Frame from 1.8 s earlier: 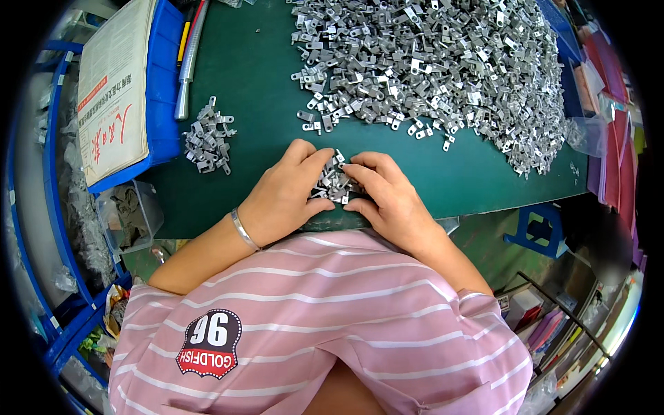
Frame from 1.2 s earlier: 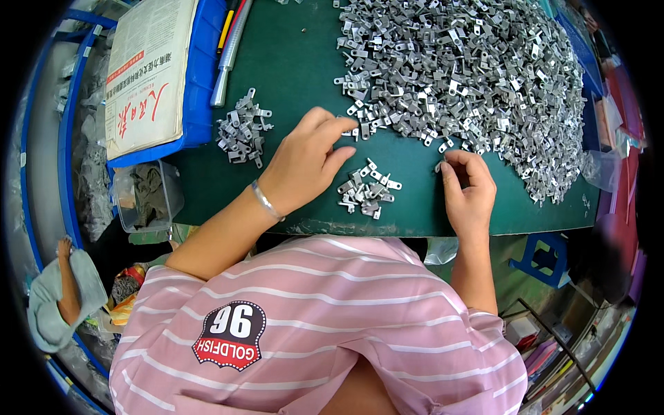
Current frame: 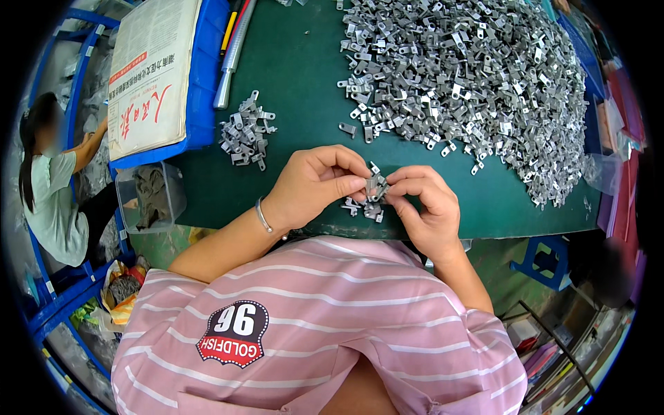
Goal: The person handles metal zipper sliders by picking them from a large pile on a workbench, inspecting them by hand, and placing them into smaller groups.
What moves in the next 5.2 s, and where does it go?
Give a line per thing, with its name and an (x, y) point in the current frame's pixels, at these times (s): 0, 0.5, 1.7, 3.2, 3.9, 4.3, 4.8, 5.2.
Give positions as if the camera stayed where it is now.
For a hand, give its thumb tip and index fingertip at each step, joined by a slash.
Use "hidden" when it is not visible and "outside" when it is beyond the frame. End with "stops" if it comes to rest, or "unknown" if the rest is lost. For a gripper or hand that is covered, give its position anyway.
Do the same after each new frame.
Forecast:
bent silver metal tab: (348, 130) (348, 130) (366, 143) hidden hidden hidden hidden hidden
bent silver metal tab: hidden hidden hidden (413, 155) (397, 166) (397, 167) (373, 184) hidden
bent silver metal tab: hidden hidden hidden (376, 130) (377, 165) (375, 166) (373, 169) (238, 122)
left hand: (360, 180)/(365, 176) (353, 183)/(361, 176) (345, 195)/(348, 191) (369, 139)/(370, 127) (366, 167)/(374, 156) (362, 169)/(367, 163) (359, 185)/(366, 175) (238, 135)/(235, 128)
right hand: (394, 195)/(394, 191) (381, 153)/(387, 152) (379, 148)/(384, 148) (419, 164)/(421, 147) (401, 182)/(423, 142) (401, 183)/(421, 145) (381, 191)/(381, 183) (382, 138)/(383, 126)

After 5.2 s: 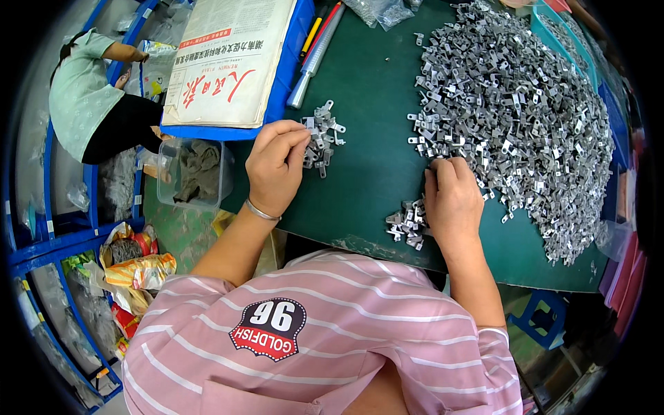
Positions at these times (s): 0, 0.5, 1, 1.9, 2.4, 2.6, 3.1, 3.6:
bent silver metal tab: hidden hidden (405, 188) (395, 200) (395, 200) (395, 200) hidden hidden
bent silver metal tab: hidden hidden hidden (466, 215) (453, 209) hidden hidden hidden
bent silver metal tab: hidden hidden hidden hidden (423, 168) (423, 168) (424, 178) (422, 182)
bent silver metal tab: hidden hidden hidden (490, 196) (490, 196) (490, 196) (485, 196) (469, 205)
left hand: (305, 138)/(306, 131) (336, 157)/(342, 143) (396, 193)/(400, 189) (424, 153)/(426, 144) (414, 154)/(418, 150) (406, 178)/(413, 174) (424, 173)/(423, 166) (413, 177)/(416, 171)
right hand: (433, 174)/(437, 163) (452, 204)/(448, 193) (474, 207)/(475, 205) (472, 214)/(468, 203) (454, 220)/(457, 212) (449, 220)/(450, 214) (478, 203)/(489, 196) (470, 206)/(472, 196)

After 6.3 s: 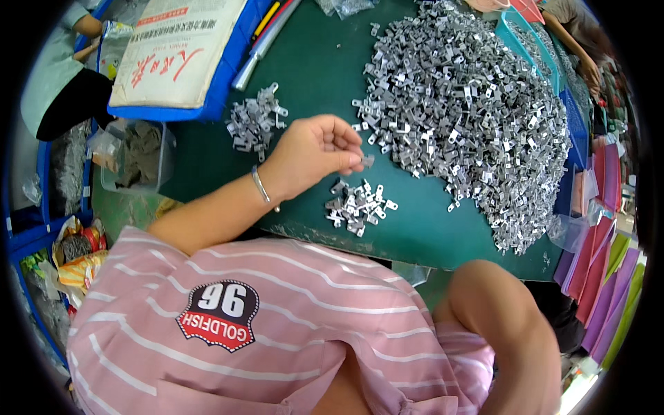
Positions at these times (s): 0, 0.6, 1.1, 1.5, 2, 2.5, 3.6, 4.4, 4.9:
bent silver metal tab: hidden hidden (370, 133) (373, 153) (375, 167) (362, 177) hidden hidden hidden
left hand: (354, 157)/(356, 143) (345, 152)/(354, 142) (361, 140)/(367, 128) (355, 146)/(368, 141) (360, 161)/(370, 156) (350, 175)/(350, 167) (303, 101)/(310, 95) (363, 145)/(371, 135) (357, 150)/(366, 144)
right hand: outside (393, 143)/(395, 138) (409, 161)/(404, 153) (396, 168)/(392, 156) (390, 172)/(386, 165) (378, 176)/(377, 168) (391, 179)/(387, 171) (411, 148)/(418, 143) (416, 160)/(411, 152)

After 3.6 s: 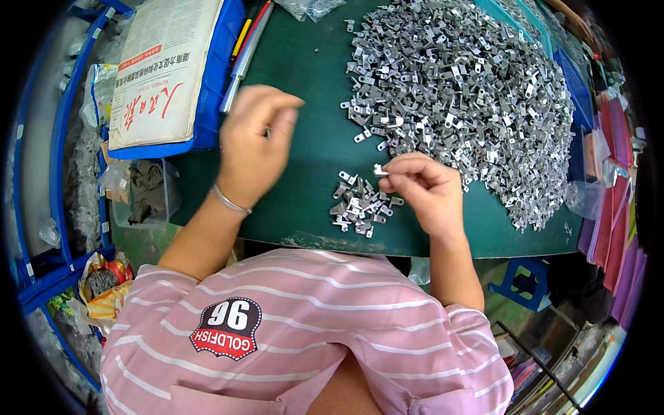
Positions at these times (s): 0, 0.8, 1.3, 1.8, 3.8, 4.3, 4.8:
bent silver metal tab: hidden (369, 149) (370, 154) (375, 166) hidden hidden hidden
bent silver metal tab: hidden hidden hidden hidden (377, 144) (378, 159) hidden
bent silver metal tab: hidden hidden hidden hidden (407, 160) (394, 168) hidden
left hand: (289, 113)/(294, 106) (358, 146)/(366, 134) (352, 153)/(360, 144) (356, 162)/(365, 153) (364, 142)/(371, 135) (360, 154)/(372, 154) (342, 205)/(350, 201)
right hand: (392, 176)/(387, 168) (409, 139)/(415, 133) (414, 152)/(408, 145) (416, 166)/(409, 158) (419, 160)/(414, 152) (405, 171)/(402, 163) (392, 208)/(389, 201)

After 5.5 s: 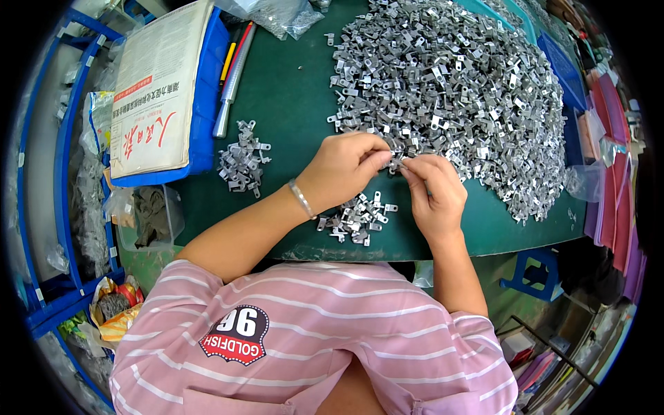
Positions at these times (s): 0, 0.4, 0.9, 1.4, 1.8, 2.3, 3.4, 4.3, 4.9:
bent silver metal tab: (395, 162) (385, 182) (384, 191) hidden hidden hidden hidden hidden hidden
left hand: (383, 161)/(387, 147) (375, 187)/(382, 166) (373, 200)/(378, 183) (241, 151)/(245, 143) (245, 149)/(245, 134) (338, 189)/(337, 182) (366, 178)/(369, 169) (345, 200)/(360, 205) (352, 201)/(366, 202)
right hand: (403, 172)/(406, 165) (387, 194)/(399, 183) (387, 199)/(400, 190) (411, 185)/(414, 181) (382, 158)/(393, 154) (396, 151)/(401, 145) (384, 180)/(388, 167) (449, 206)/(450, 194) (441, 181)/(445, 175)

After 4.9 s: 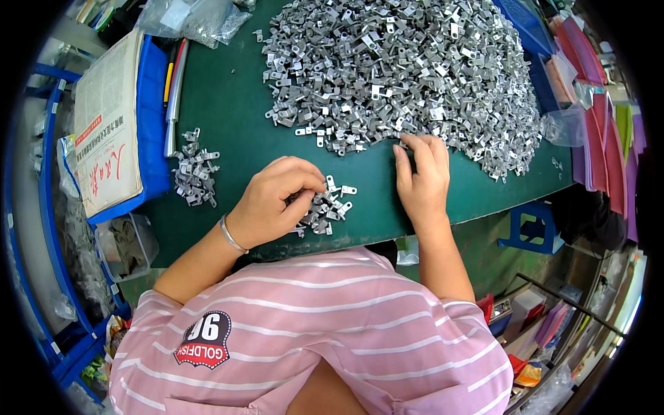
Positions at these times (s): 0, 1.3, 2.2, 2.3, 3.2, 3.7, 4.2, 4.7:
bent silver metal tab: hidden hidden hidden hidden (369, 169) (351, 188) hidden hidden
bent silver metal tab: hidden hidden hidden hidden hidden hidden (322, 143) (326, 156)
left hand: (305, 191)/(319, 190) (332, 209)/(346, 201) (334, 206)/(339, 191) (335, 205)/(339, 186) (339, 149)/(341, 138) (313, 151)/(316, 147) (312, 151)/(318, 136) (313, 152)/(320, 149)
right hand: (400, 153)/(401, 146) (379, 199)/(376, 197) (394, 178)/(387, 163) (382, 181)/(378, 170) (375, 177)/(382, 169) (365, 185)/(364, 182) (368, 149)/(365, 145) (369, 162)/(365, 155)

